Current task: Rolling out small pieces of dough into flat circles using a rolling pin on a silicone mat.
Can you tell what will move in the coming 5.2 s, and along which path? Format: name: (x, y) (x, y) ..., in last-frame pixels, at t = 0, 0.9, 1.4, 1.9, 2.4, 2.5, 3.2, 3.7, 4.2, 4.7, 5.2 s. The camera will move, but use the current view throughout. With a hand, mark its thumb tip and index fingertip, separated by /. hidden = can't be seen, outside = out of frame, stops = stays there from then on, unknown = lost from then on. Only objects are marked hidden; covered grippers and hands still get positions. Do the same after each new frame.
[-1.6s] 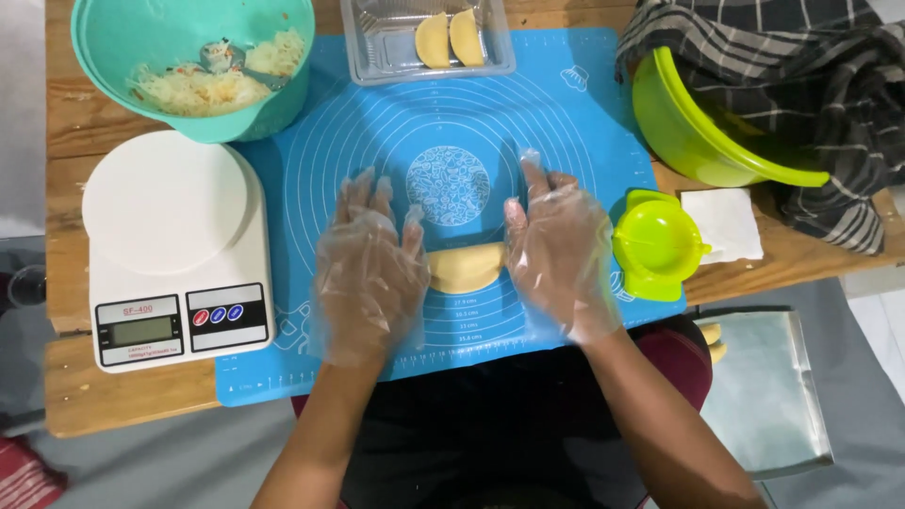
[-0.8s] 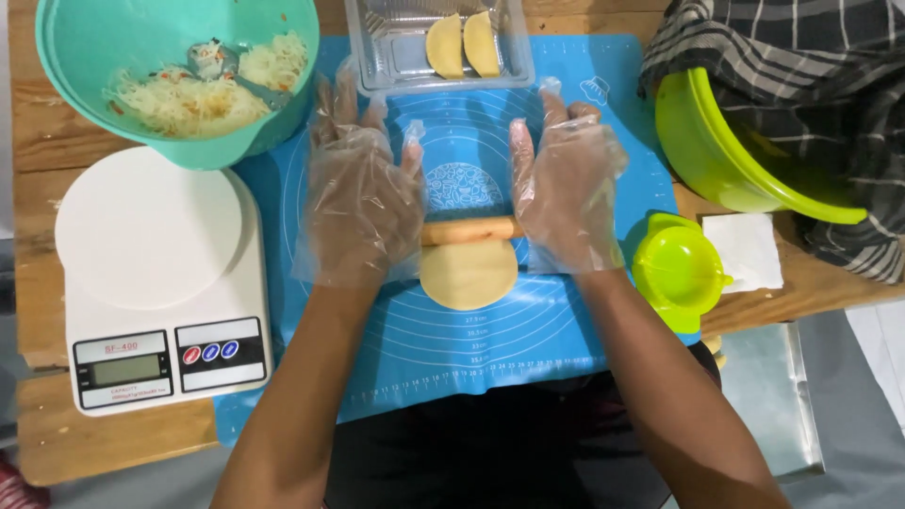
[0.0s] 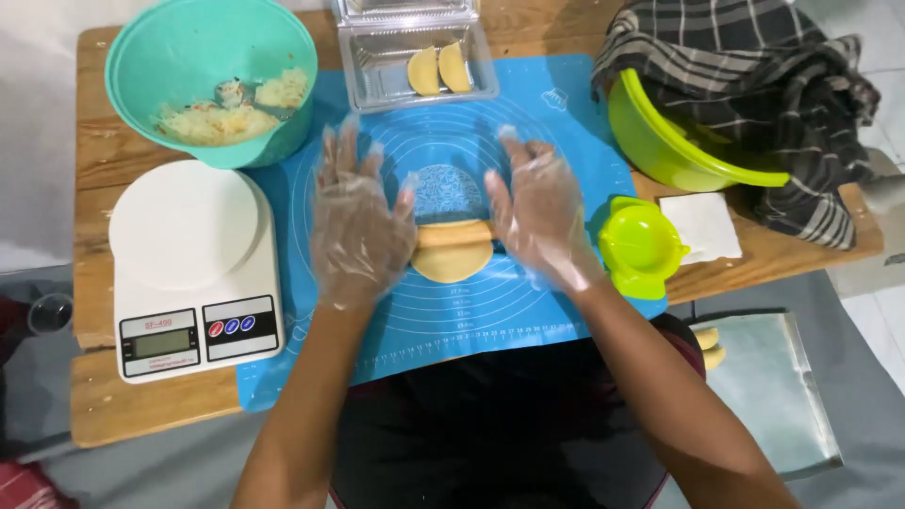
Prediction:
wooden rolling pin: (454, 233) (450, 232) (443, 226) (448, 177) (461, 235) (460, 231) (457, 200) (453, 200) (456, 222) (458, 192) (457, 196)
left hand: (418, 181)/(384, 145) (443, 332)/(463, 335) (441, 343)/(486, 350) (462, 355)/(460, 359) (438, 208)/(406, 171) (438, 201)/(409, 165) (401, 157)/(395, 158) (399, 149)/(391, 142) (394, 192)/(377, 152) (389, 148)/(376, 108) (390, 189)/(375, 211)
right hand: (488, 176)/(506, 137) (506, 232)/(501, 217) (496, 216)/(521, 228) (507, 168)/(526, 218) (486, 223)/(503, 210) (484, 200)/(493, 166) (486, 130)/(517, 83) (488, 128)/(523, 79) (503, 188)/(506, 144) (500, 124)/(512, 83) (504, 198)/(492, 188)

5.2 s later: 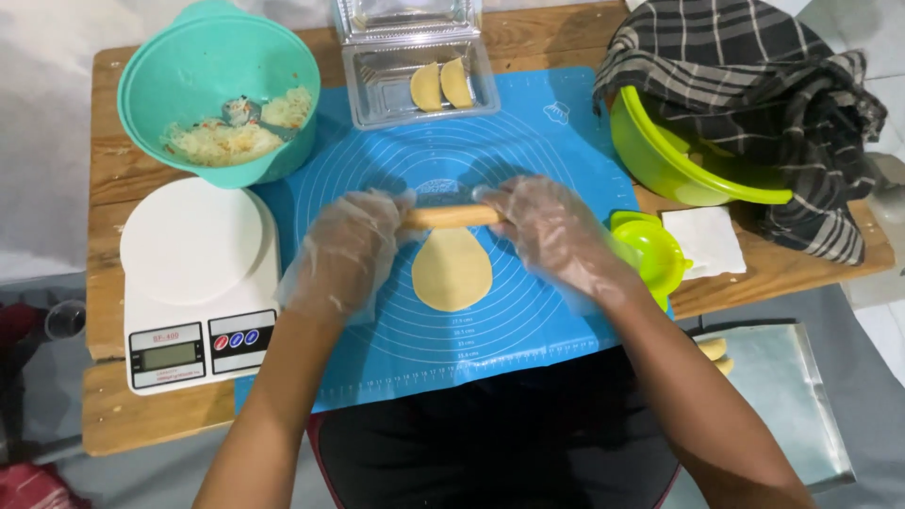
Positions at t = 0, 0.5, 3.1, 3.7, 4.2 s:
wooden rolling pin: (450, 216) (452, 256) (478, 355) (519, 459) (561, 413)
flattened piece of dough: (451, 269) (448, 273) (465, 282) (446, 281) (475, 292)
left hand: (383, 210)/(369, 232) (422, 196)/(391, 189) (430, 309)/(407, 268) (428, 254)/(427, 228) (473, 248)/(470, 270)
right hand: (497, 218)/(485, 208) (474, 179)/(495, 155) (519, 352)/(505, 308) (554, 447)/(542, 417) (584, 424)/(575, 392)

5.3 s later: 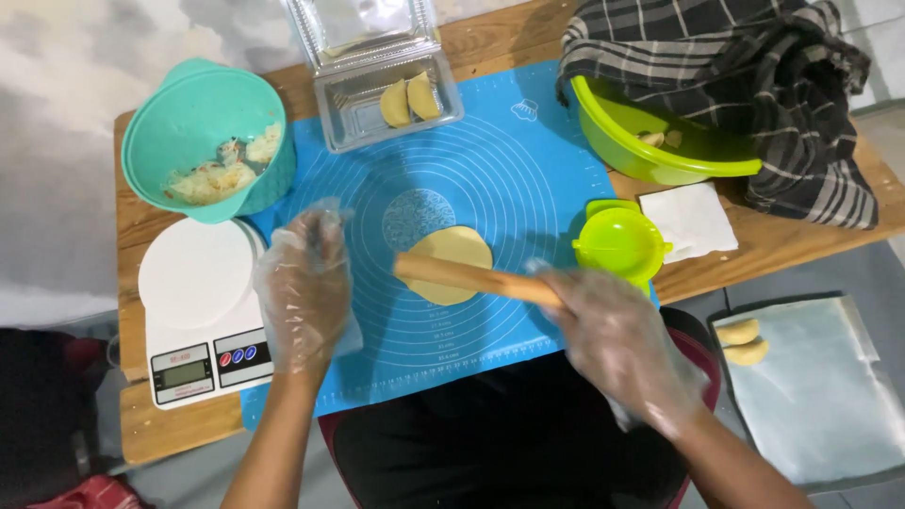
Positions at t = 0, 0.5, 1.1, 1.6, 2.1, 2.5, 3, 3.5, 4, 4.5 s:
wooden rolling pin: (492, 283) (444, 268) (432, 243) (433, 227) (434, 216) (430, 205) (428, 210) (429, 220) (431, 234) (443, 255)
flattened piece of dough: (448, 263) (442, 262) (437, 262) stops
left hand: (338, 225)/(335, 224) (412, 230)/(380, 190) (389, 184)/(354, 145) (381, 163)/(343, 122) (331, 156)/(359, 129) (360, 139)/(334, 100) (357, 135)/(307, 93) (365, 155)/(319, 116) (376, 170)/(332, 146) (395, 238)/(363, 198)
right hand: (545, 305)/(541, 275) (456, 238)/(463, 214) (445, 180)/(467, 126) (442, 145)/(470, 87) (443, 117)/(475, 66) (443, 103)/(473, 59) (447, 102)/(468, 77) (450, 124)/(474, 97) (462, 155)/(478, 122) (473, 208)/(485, 161)

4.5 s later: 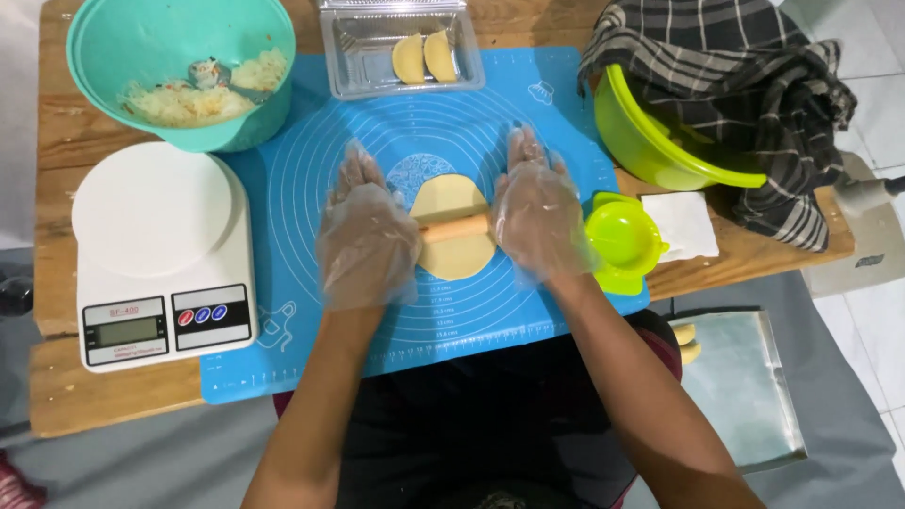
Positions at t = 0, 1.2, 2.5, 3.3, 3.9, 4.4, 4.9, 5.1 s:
wooden rolling pin: (454, 228) (471, 270) (467, 334) (471, 452) (463, 450) (482, 453) (436, 268) (445, 253)
flattened piece of dough: (452, 228) (453, 235) (466, 242) (472, 245) (502, 246) (440, 241) stops
left hand: (402, 203)/(369, 154) (434, 274)/(390, 234) (435, 269)/(423, 258) (461, 194)/(462, 208) (465, 206)/(457, 207) (378, 271)/(371, 248) (373, 221)/(349, 188) (412, 215)/(393, 230)
right hand: (500, 182)/(515, 134) (538, 241)/(558, 191) (554, 298)/(539, 277) (509, 434)/(490, 437) (512, 428)/(494, 432) (522, 441)/(512, 435) (505, 273)/(523, 250) (488, 266)/(480, 246)

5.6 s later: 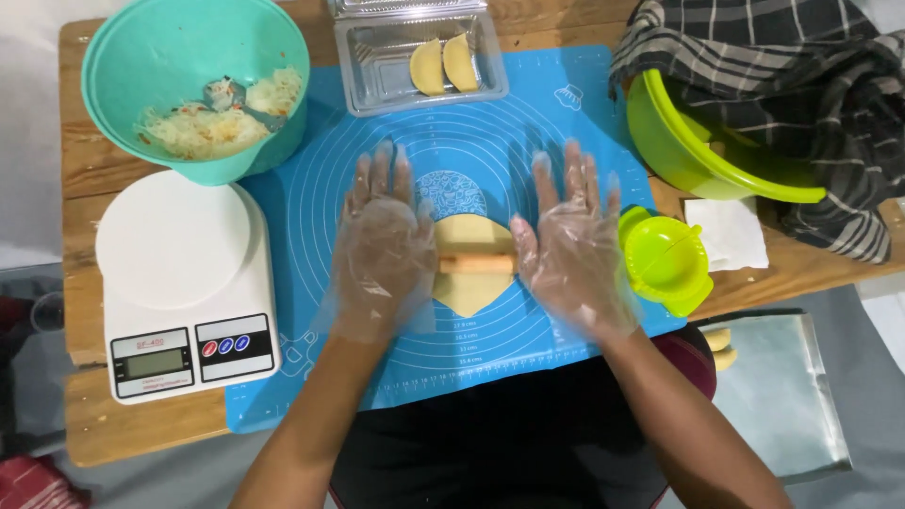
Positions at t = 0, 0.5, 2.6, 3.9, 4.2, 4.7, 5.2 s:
wooden rolling pin: (475, 264) (473, 238) (467, 199) (472, 219) (472, 220) (469, 193) (463, 177)
flattened piece of dough: (471, 264) (466, 265) (459, 255) (463, 259) (464, 259) (461, 251) (461, 247)
left hand: (426, 207)/(403, 155) (418, 176)/(398, 112) (380, 101)/(348, 63) (404, 158)/(373, 99) (407, 169)/(373, 103) (387, 105)/(355, 77) (374, 65)/(325, 11)
right hand: (516, 214)/(537, 153) (507, 165)/(543, 103) (509, 89)/(525, 76) (516, 134)/(534, 115) (516, 139)/(537, 117) (523, 81)/(521, 87) (517, 56)/(511, 69)

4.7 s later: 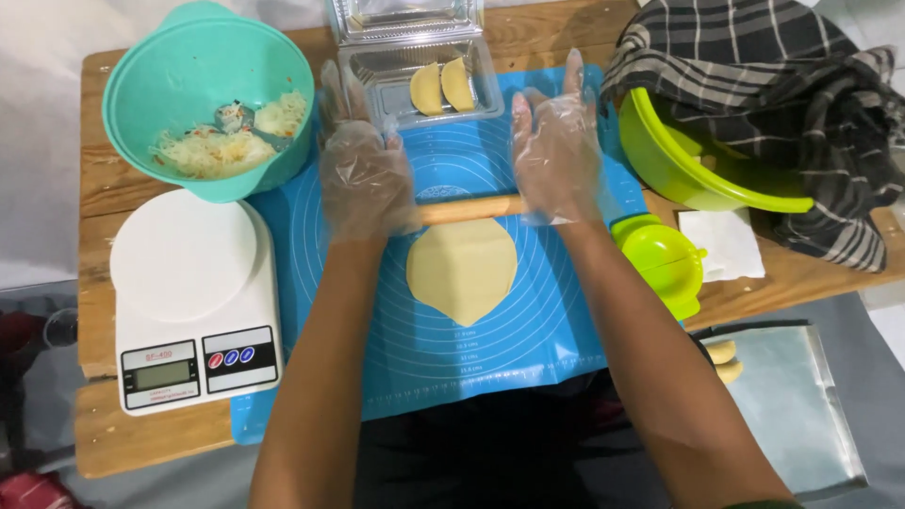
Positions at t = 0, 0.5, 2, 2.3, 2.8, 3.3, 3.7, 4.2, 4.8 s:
wooden rolling pin: (468, 209) (461, 194) (468, 231) (469, 241) (472, 263) (468, 276) (473, 288) (477, 305) (481, 318)
left hand: (388, 126)/(357, 100) (375, 89)/(329, 40) (409, 166)/(366, 110) (402, 188)/(377, 130) (408, 223)/(382, 167) (414, 257)/(383, 205) (412, 280)/(370, 224) (413, 310)/(376, 256) (418, 329)/(379, 275)
right hand: (517, 102)/(516, 107) (512, 78)/(507, 91) (512, 140)/(534, 113) (514, 158)/(537, 119) (522, 200)/(539, 148) (542, 238)/(529, 179) (544, 250)/(542, 188) (556, 270)/(562, 212) (562, 280)/(576, 222)

